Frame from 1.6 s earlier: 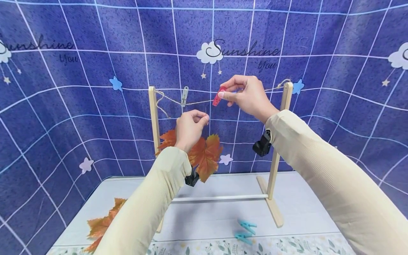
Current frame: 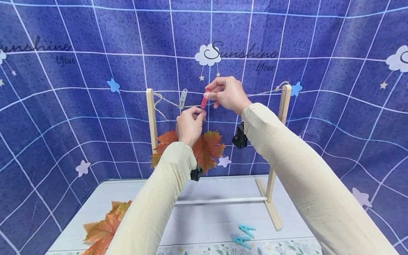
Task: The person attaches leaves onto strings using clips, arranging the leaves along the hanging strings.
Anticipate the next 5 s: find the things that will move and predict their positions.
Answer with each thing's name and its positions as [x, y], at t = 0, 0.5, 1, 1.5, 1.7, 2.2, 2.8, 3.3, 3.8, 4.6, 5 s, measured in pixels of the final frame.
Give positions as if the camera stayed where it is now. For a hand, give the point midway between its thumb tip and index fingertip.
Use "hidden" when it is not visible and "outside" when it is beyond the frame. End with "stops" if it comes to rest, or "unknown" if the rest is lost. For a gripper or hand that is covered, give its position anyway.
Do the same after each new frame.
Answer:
orange maple leaf: [207, 149] [205, 149] [206, 151] [206, 151] [206, 150] [204, 150] [205, 149] [204, 150] [202, 149] [196, 150] [196, 150]
left hand: [201, 113] [201, 113] [200, 116] [201, 115] [200, 113] [201, 113] [200, 112] [199, 112] [199, 115] [188, 120] [172, 130]
right hand: [201, 93] [199, 94] [200, 95] [198, 94] [196, 94] [200, 86] [198, 89] [196, 91] [197, 94] [209, 97] [214, 110]

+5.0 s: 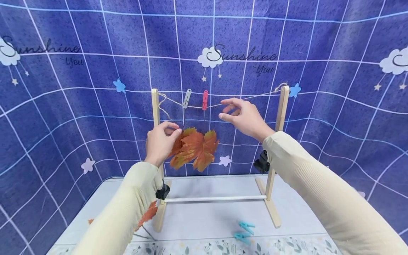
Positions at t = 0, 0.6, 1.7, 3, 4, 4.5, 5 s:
left hand: [176, 129] [159, 147] [137, 194] [144, 231] [144, 240] stops
right hand: [216, 110] [223, 130] [239, 173] [247, 213] [241, 239] stops

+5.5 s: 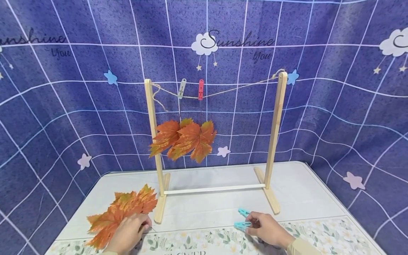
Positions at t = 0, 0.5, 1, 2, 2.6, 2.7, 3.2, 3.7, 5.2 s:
turquoise clothespin: [242, 225] [244, 221] [241, 216] [237, 204] [236, 189] [236, 187] [232, 180] [232, 173] [232, 151]
orange maple leaf: [114, 218] [114, 218] [112, 220] [116, 210] [132, 219] [134, 220] [144, 216] [157, 210] [185, 194]
left hand: [145, 226] [146, 223] [146, 221] [146, 205] [153, 193] [154, 191] [159, 184] [167, 176] [188, 158]
right hand: [241, 228] [241, 223] [237, 215] [234, 202] [232, 188] [232, 185] [230, 178] [229, 171] [232, 149]

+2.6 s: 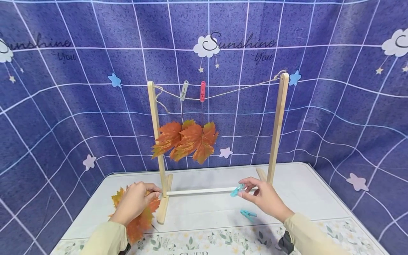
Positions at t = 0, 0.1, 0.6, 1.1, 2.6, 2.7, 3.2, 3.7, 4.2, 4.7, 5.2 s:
turquoise clothespin: [238, 190] [237, 188] [234, 181] [234, 173] [234, 151] [234, 151] [234, 144] [235, 132] [236, 123] [236, 119] [238, 110]
orange maple leaf: [136, 218] [137, 219] [147, 215] [160, 209] [188, 194] [190, 193] [203, 186] [213, 179] [215, 172] [218, 169] [222, 164]
left hand: [156, 194] [157, 191] [162, 185] [170, 177] [190, 159] [192, 158] [206, 150] [216, 140] [220, 137] [222, 131] [224, 126]
right hand: [234, 188] [234, 186] [232, 179] [231, 172] [234, 150] [234, 149] [235, 142] [236, 130] [235, 119] [236, 117] [239, 107]

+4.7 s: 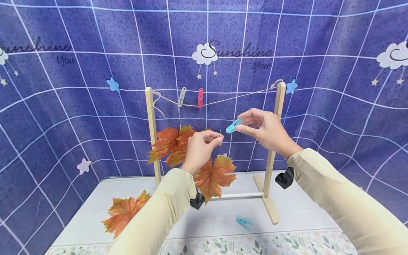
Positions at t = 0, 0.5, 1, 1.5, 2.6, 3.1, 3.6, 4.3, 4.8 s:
turquoise clothespin: [233, 126] [236, 117] [237, 108] [233, 97] [222, 96] stops
orange maple leaf: [215, 176] [218, 171] [224, 163] [224, 153] [225, 145] [222, 139] [223, 141] [215, 146] [215, 146]
left hand: [219, 138] [222, 133] [226, 124] [221, 115] [219, 108] [218, 107] [218, 111] [217, 121] [202, 127]
right hand: [233, 124] [236, 114] [238, 104] [233, 92] [219, 92] [217, 91] [216, 90] [215, 96] [221, 110]

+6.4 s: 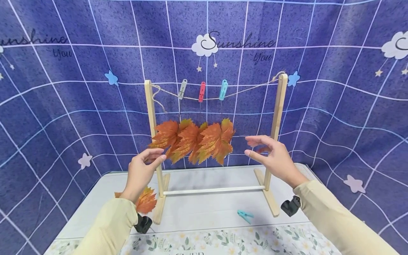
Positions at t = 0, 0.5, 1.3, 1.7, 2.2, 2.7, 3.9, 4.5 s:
orange maple leaf: [143, 201] [143, 201] [143, 201] [143, 201] [143, 201] [143, 201] [125, 204] [103, 226]
left hand: [160, 153] [155, 166] [146, 188] [146, 200] [144, 213] [146, 223] [145, 226] [146, 219]
right hand: [241, 146] [248, 158] [252, 176] [253, 188] [251, 202] [247, 209] [243, 221] [245, 215]

